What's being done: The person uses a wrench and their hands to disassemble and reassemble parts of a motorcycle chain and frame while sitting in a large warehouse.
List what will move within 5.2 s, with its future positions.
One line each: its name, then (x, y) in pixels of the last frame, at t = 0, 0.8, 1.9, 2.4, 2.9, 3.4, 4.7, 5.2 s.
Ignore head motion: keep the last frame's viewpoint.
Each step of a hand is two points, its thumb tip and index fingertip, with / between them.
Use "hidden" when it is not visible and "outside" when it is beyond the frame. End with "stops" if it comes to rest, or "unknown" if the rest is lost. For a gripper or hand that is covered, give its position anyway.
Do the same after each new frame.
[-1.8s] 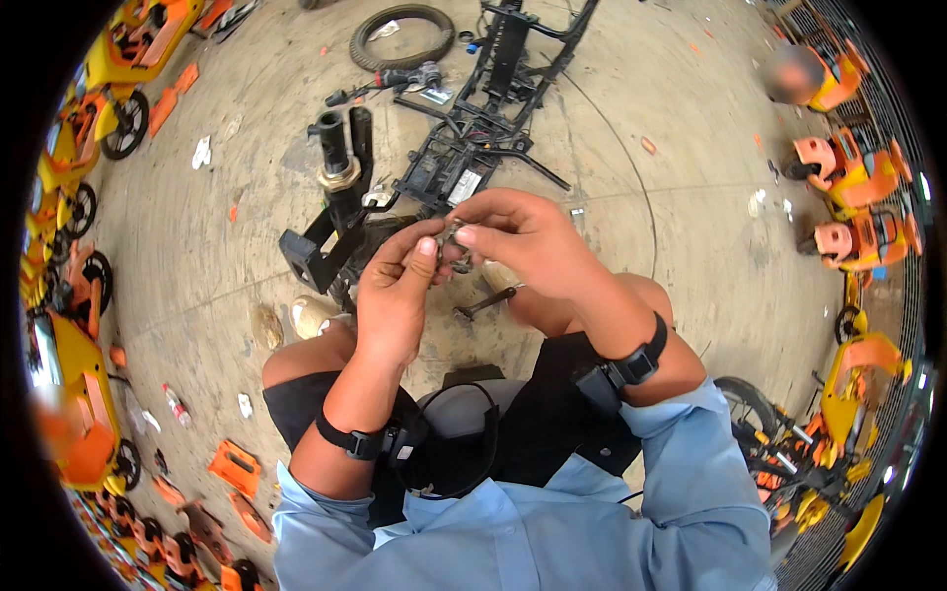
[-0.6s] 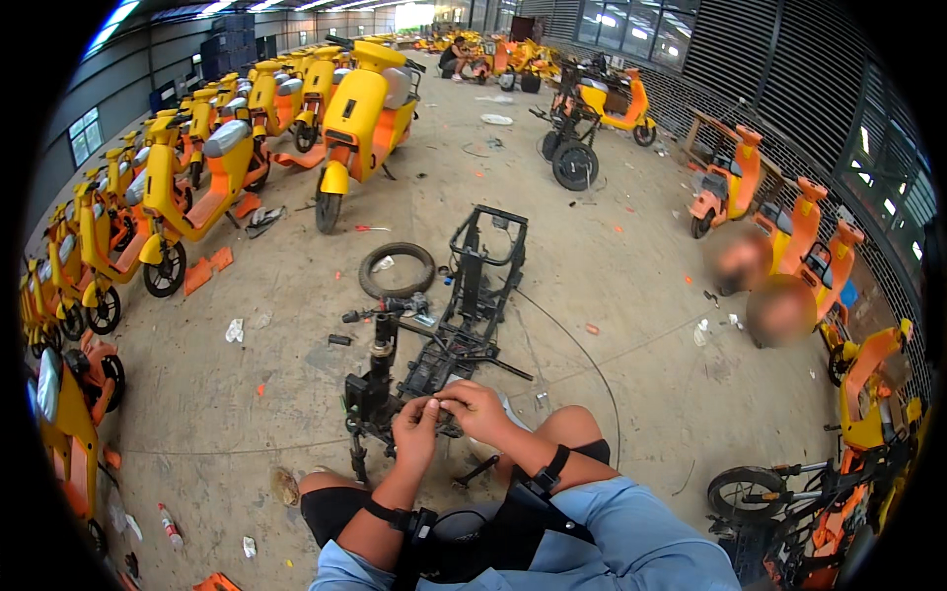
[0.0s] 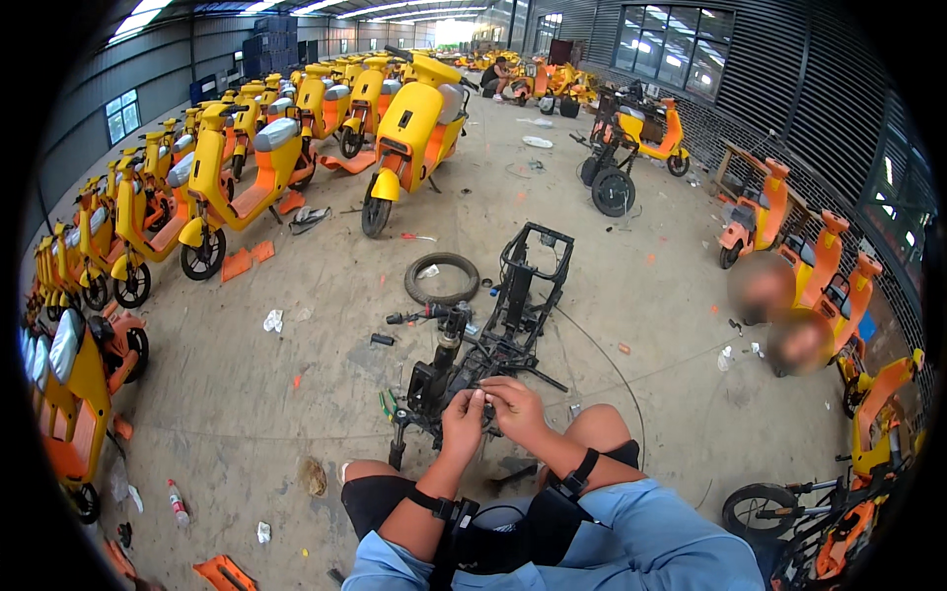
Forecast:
metal drive chain: (487, 405) (497, 395) hidden (513, 392) (512, 393) (511, 396) (440, 388) (439, 390)
left hand: (479, 391)/(486, 398) (489, 381)/(495, 390) (489, 397)/(488, 403) (510, 396)/(506, 395) (510, 398)/(508, 402) (515, 405)/(510, 396) (440, 396)/(454, 401) (444, 409)/(449, 398)
right hand: (492, 395)/(485, 389) (505, 390)/(498, 374) (508, 414)/(507, 411) (522, 398)/(524, 396) (521, 403)/(526, 403) (523, 392)/(528, 392) (444, 390)/(445, 382) (441, 392)/(443, 383)

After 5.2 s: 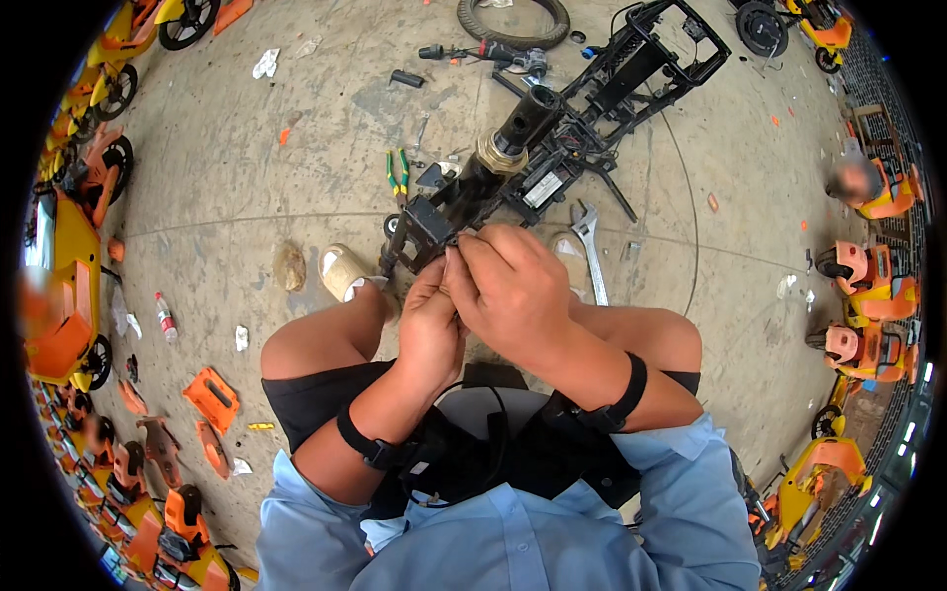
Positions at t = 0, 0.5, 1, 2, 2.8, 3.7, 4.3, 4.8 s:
metal drive chain: (456, 241) (451, 249) (452, 247) (442, 238) (481, 271) (518, 260) (529, 256) (540, 266)
left hand: (457, 271)/(472, 248) (452, 261)/(475, 269) (457, 264)/(475, 261) (449, 274)/(457, 251) (456, 250)/(467, 235) (518, 269)/(508, 265) (524, 261)/(516, 257) (526, 260)/(526, 250)
right hand: (457, 257)/(465, 241) (452, 272)/(462, 247) (463, 260)/(473, 254) (457, 278)/(459, 249) (498, 263)/(490, 244) (547, 284)/(549, 277) (552, 281)/(553, 274) (529, 278)/(529, 244)

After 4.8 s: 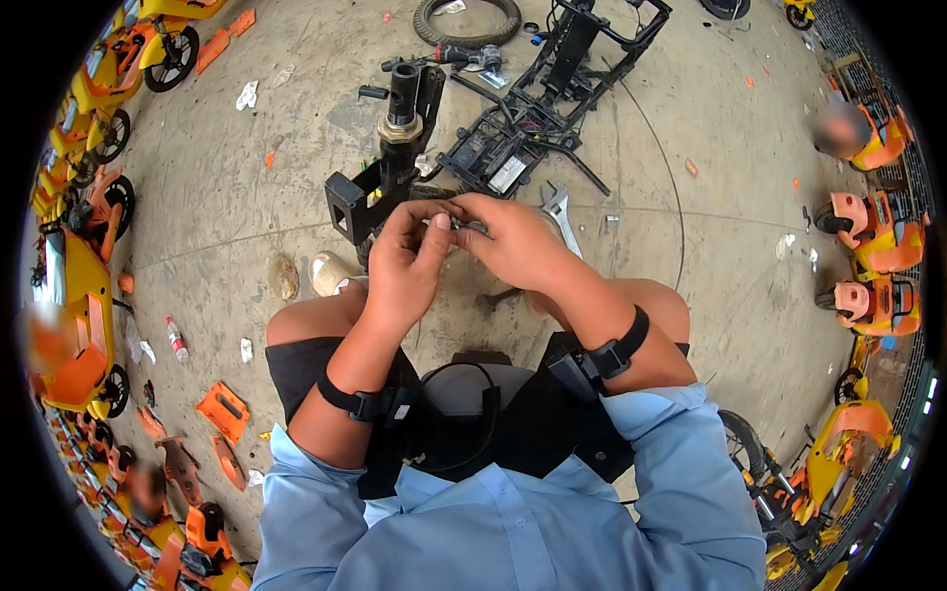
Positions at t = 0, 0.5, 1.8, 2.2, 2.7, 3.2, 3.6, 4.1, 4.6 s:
metal drive chain: (465, 225) (539, 213) (542, 246) (496, 237) (493, 225) (489, 214) (486, 209) stops
left hand: (446, 219)/(449, 212) (477, 235)/(479, 202) (453, 222)/(419, 179) (465, 225)/(420, 171) (475, 241)/(435, 179) (467, 220)/(469, 197) (470, 214)/(464, 188) (471, 223)/(469, 197) (469, 228)/(451, 210)
right hand: (456, 237)/(455, 208) (594, 130)/(593, 128) (624, 190)/(612, 168) (532, 198)/(530, 186) (511, 211)/(508, 192) (508, 220)/(497, 202) (500, 218)/(491, 201) (497, 210)/(491, 189) (491, 217)/(494, 196)

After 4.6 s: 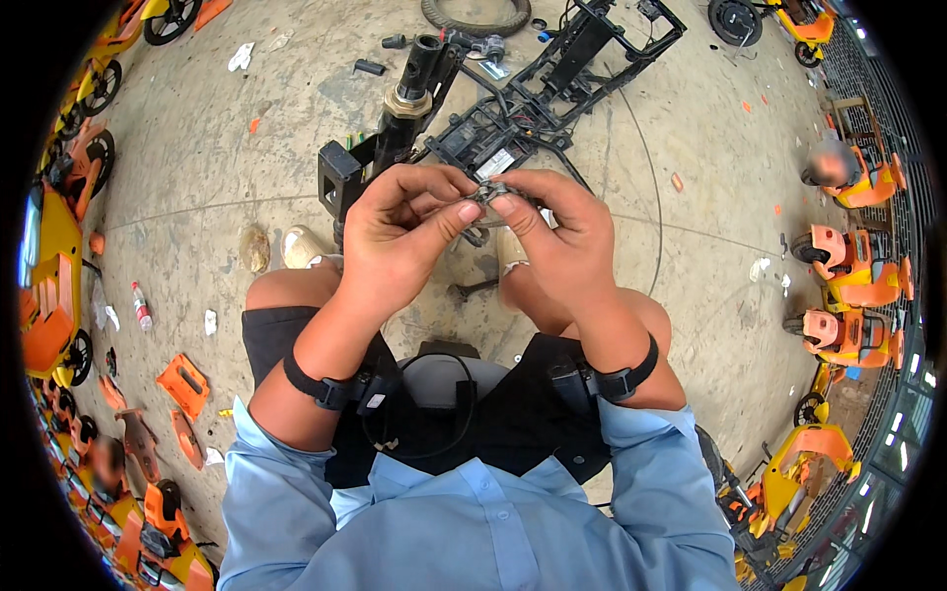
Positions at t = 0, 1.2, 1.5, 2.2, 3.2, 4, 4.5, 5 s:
metal drive chain: (487, 194) (503, 236) (505, 246) (508, 238) (526, 233) (490, 222) (486, 245) (479, 286)
left hand: (469, 214)/(452, 194) (487, 249)/(488, 225) (488, 261)/(497, 238) (490, 256)/(501, 232) (488, 246)/(500, 219) (479, 230)/(474, 221) (474, 248)/(467, 240) (469, 289)/(463, 281)
right hand: (493, 206)/(498, 184) (522, 231)/(508, 229) (513, 236)/(509, 243) (520, 235)/(520, 244) (528, 247)/(522, 228) (508, 238)/(505, 226) (501, 251)/(498, 233) (500, 305)/(510, 297)

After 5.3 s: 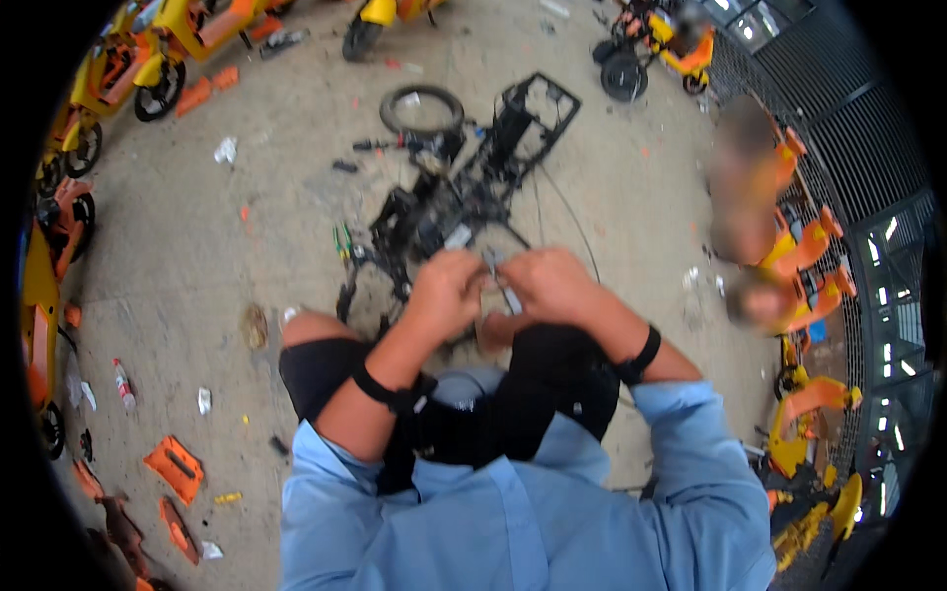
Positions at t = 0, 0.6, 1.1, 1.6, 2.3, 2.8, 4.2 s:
right hand: (515, 309)/(519, 284) (519, 296)/(518, 283) (524, 294)/(516, 270) (530, 277)/(523, 255) (529, 289)/(517, 263) (528, 284)/(525, 271) (509, 293)/(509, 284)

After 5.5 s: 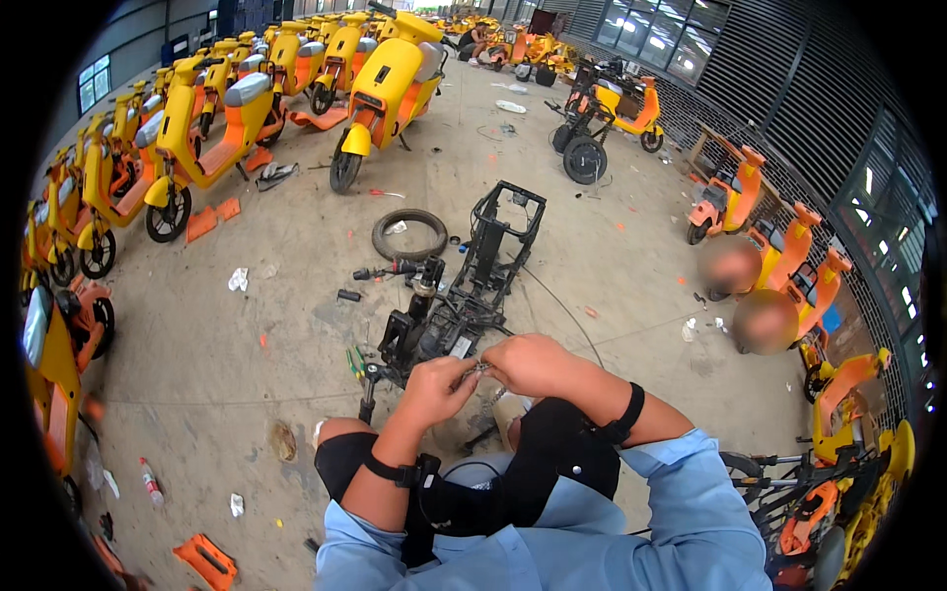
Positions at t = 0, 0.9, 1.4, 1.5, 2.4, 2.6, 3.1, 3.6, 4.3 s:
metal drive chain: (481, 366) (484, 365) (478, 379) (479, 377) (504, 388) (503, 388) (496, 382) (487, 374) (476, 376)
left hand: (477, 378)/(475, 366) (478, 375)/(477, 364) (483, 380)/(477, 379) (482, 379)/(476, 379) (497, 391)/(498, 382) (494, 394)/(495, 383) (481, 391)/(487, 377) (476, 383)/(479, 367) (478, 383)/(470, 375)
right hand: (494, 375)/(500, 368) (505, 379)/(506, 371) (502, 400)/(502, 397) (503, 402)/(502, 398) (523, 397)/(522, 388) (522, 393)/(521, 386) (516, 391)/(515, 382) (508, 383)/(498, 365) (495, 381)/(496, 375)

